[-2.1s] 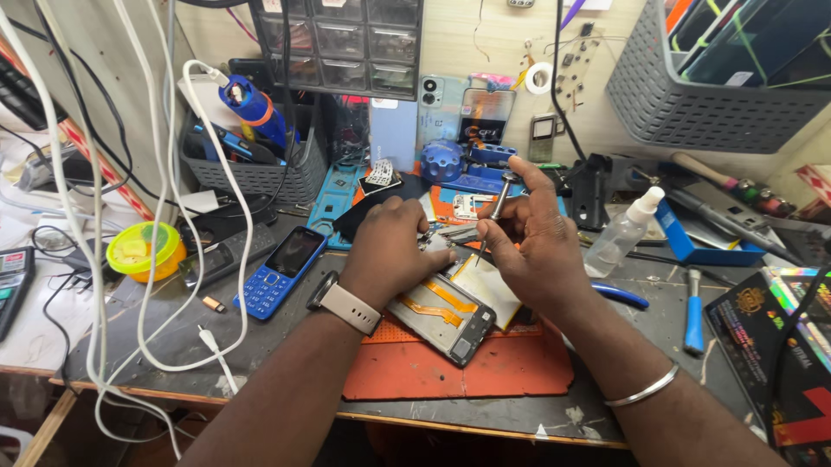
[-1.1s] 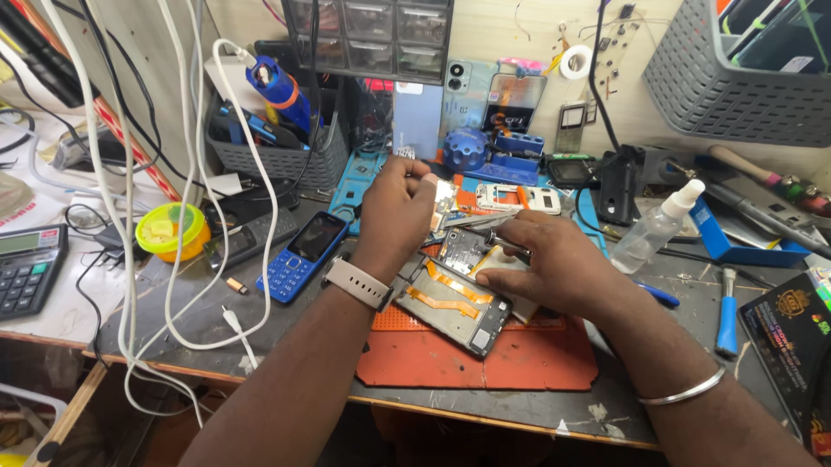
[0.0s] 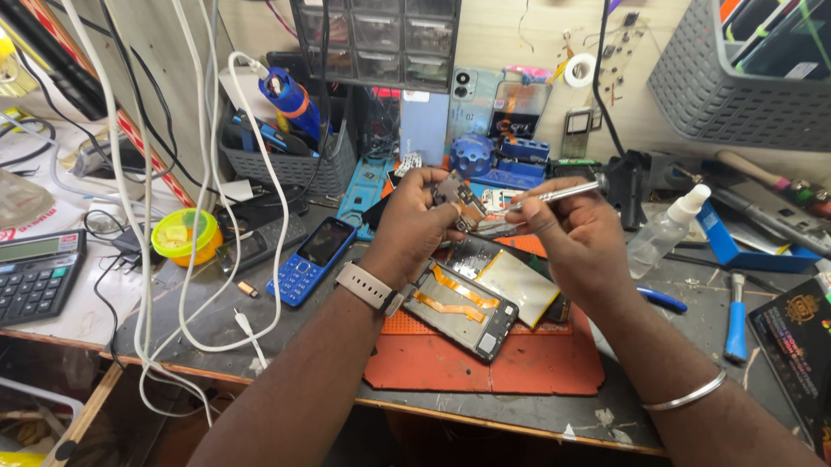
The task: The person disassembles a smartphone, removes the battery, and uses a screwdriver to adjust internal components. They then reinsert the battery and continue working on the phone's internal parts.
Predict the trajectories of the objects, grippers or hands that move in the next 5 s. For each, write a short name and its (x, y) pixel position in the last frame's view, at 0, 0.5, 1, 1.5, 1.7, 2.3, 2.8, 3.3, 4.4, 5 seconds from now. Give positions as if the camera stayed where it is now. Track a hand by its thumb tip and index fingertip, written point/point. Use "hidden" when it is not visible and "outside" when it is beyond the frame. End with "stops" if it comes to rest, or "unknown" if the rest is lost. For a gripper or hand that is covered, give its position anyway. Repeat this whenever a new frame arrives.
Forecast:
silver precision screwdriver: (545, 197) (521, 228) (460, 269) stops
small phone circuit board: (460, 201) (431, 186) (434, 190) (446, 192) (450, 194) (469, 213) (475, 211) (469, 214) (469, 214) (467, 203)
blue-handled cleaning brush: (736, 322) (736, 322) (736, 322) (736, 322) (736, 322) (736, 322) (736, 322) (736, 322) (806, 339) (683, 321)
left hand: (457, 211)/(448, 185) (435, 195)/(424, 172) (439, 198)/(429, 173) (447, 203)/(437, 176) (453, 201)/(444, 170) (473, 215)/(475, 190) (488, 209)/(484, 191) (468, 208)/(466, 180) (463, 207)/(462, 186) (462, 205)/(455, 170)
right hand: (530, 205)/(527, 200) (503, 232)/(514, 217) (508, 234)/(518, 218) (493, 254)/(502, 241) (492, 253)/(499, 237) (498, 245)/(507, 231) (520, 236)/(523, 213) (521, 226)/(526, 206) outside (634, 312)/(640, 297)

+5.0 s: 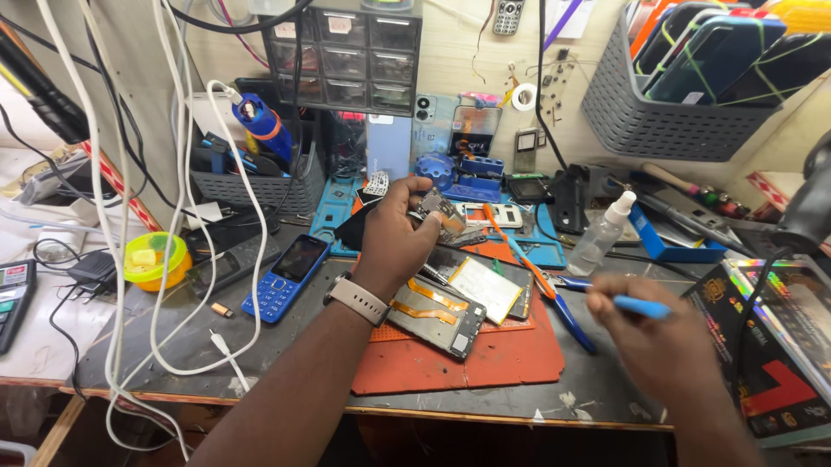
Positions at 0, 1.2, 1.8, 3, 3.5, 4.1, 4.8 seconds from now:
small phone circuit board: (439, 211) (430, 190) (451, 205) (448, 203) (447, 211) stops
blue-handled cleaning brush: (623, 301) (508, 222) (505, 215) (503, 218) (495, 231) (491, 221) (482, 226)
left hand: (435, 213)/(427, 183) (427, 199)/(424, 175) (445, 204)/(453, 188) (440, 206)/(444, 191) (440, 210)/(444, 198) stops
right hand: (584, 296)/(588, 283) (473, 207)/(479, 194) (473, 203)/(479, 190) (476, 209)/(476, 192) (471, 211)/(469, 199) (469, 211)/(472, 199) (463, 219)/(461, 200)

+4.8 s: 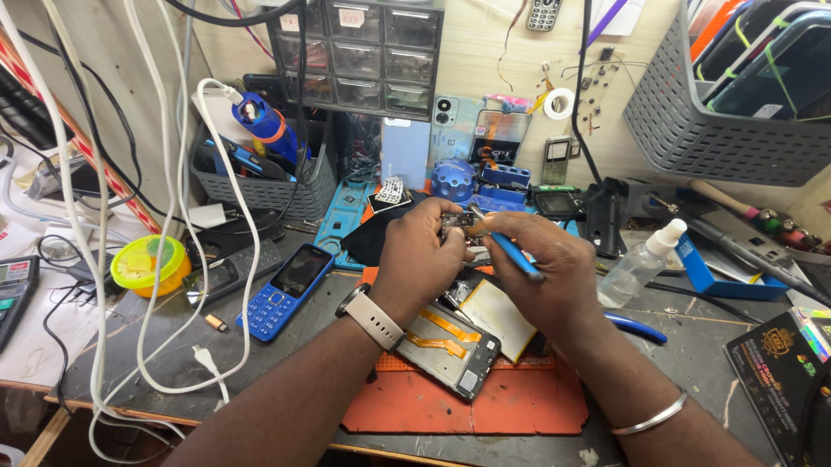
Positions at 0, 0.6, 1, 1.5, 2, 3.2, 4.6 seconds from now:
small phone circuit board: (465, 224) (456, 220) (463, 218) (455, 211) (449, 205) (453, 199) hidden
blue-handled cleaning brush: (508, 246) (498, 245) (512, 242) (512, 244) (509, 245) (506, 240) (530, 222)
left hand: (455, 226)/(462, 213) (456, 226)/(461, 212) (454, 221)/(461, 208) (447, 213)/(447, 195) (443, 209)/(441, 201) (447, 206)/(444, 202) (467, 219)/(476, 202)
right hand: (487, 241)/(485, 220) (484, 243)/(479, 222) (488, 237)/(489, 215) (488, 235)/(494, 220) (483, 240)/(487, 222) (492, 243)/(498, 227) (509, 222)/(516, 203)

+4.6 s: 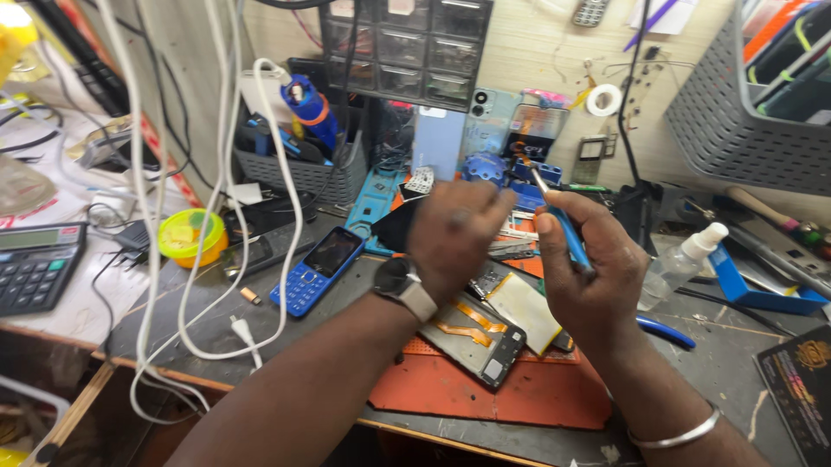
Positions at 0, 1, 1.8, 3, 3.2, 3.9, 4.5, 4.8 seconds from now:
small phone circuit board: hidden hidden (476, 199) (490, 198) (487, 200) (492, 205) (495, 208) (484, 213)
blue-handled cleaning brush: (562, 223) (448, 292) (567, 221) (551, 226) (560, 224) (557, 221) (547, 234) (530, 241)
left hand: (497, 218)/(506, 202) (495, 250)/(488, 240) (467, 204)/(462, 194) (471, 205)/(474, 194) (471, 205)/(475, 193) (476, 210)/(480, 197) (476, 211)/(482, 199) (482, 216)/(484, 194)
right hand: (542, 222)/(550, 204) (404, 328)/(428, 281) (544, 222)/(552, 207) (531, 225)/(539, 218) (533, 224)/(544, 213) (537, 223)/(545, 200) (527, 235)/(527, 209) (517, 241)/(514, 215)

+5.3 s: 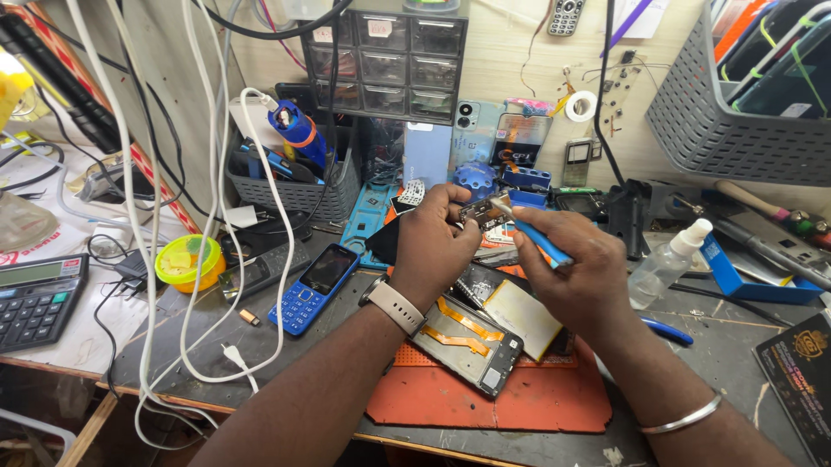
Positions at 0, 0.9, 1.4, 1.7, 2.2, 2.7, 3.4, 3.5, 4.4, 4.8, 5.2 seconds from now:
small phone circuit board: (484, 213) (464, 212) (468, 216) (469, 218) (469, 219) (463, 219) (467, 223) (473, 218) (480, 218) (482, 224) (477, 227)
blue-handled cleaning brush: (532, 235) (524, 231) (512, 241) (515, 238) (516, 233) (522, 237) (520, 245) (518, 245) (530, 237) stops
left hand: (472, 220)/(467, 199) (465, 214)/(458, 186) (472, 215)/(461, 188) (477, 216)/(460, 190) (471, 217)/(460, 190) (457, 215)/(442, 184) (461, 206)/(460, 201) (461, 205)/(458, 200) (463, 210)/(464, 196) (469, 210)/(470, 201) (468, 210)/(471, 204)
right hand: (515, 235)/(516, 207) (510, 237)/(515, 215) (502, 248)/(502, 222) (505, 244)/(505, 221) (507, 241)/(508, 218) (503, 240)/(511, 219) (496, 246)/(505, 232) (495, 249)/(502, 231) (505, 235)/(512, 217) (510, 244)/(510, 220) (512, 242)/(511, 222)

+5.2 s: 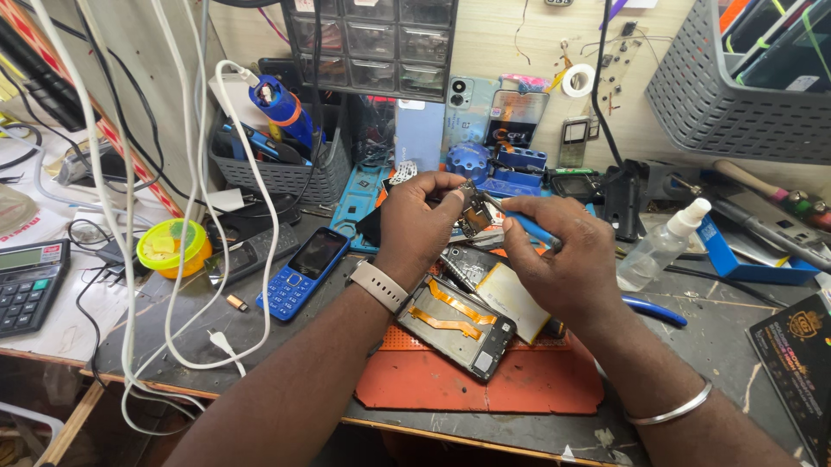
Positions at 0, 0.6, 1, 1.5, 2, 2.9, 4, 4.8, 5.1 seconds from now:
small phone circuit board: (471, 210) (472, 207) (451, 202) (481, 226) (503, 211) (549, 192) (494, 208) stops
blue-handled cleaning brush: (523, 221) (531, 220) (520, 240) hidden hidden (519, 257) hidden hidden hidden
smartphone frame with orange flex cables: (456, 324) (456, 324) (456, 324) (456, 324) (454, 326) (479, 264) stops
left hand: (463, 192)/(466, 186) (460, 188)/(459, 181) (436, 180)/(443, 175) (474, 200)/(478, 200) (430, 315)/(392, 276) (471, 210)/(474, 190) (467, 230)/(493, 178) (468, 238)/(494, 176) (469, 232)/(495, 178)
right hand: (508, 225)/(507, 205) (513, 220)/(513, 202) (493, 252)/(512, 227) (487, 240)/(486, 224) (506, 223)/(505, 220) (540, 208)/(559, 161) (521, 204)/(531, 205) (525, 207)/(528, 208) (518, 216)/(525, 211)

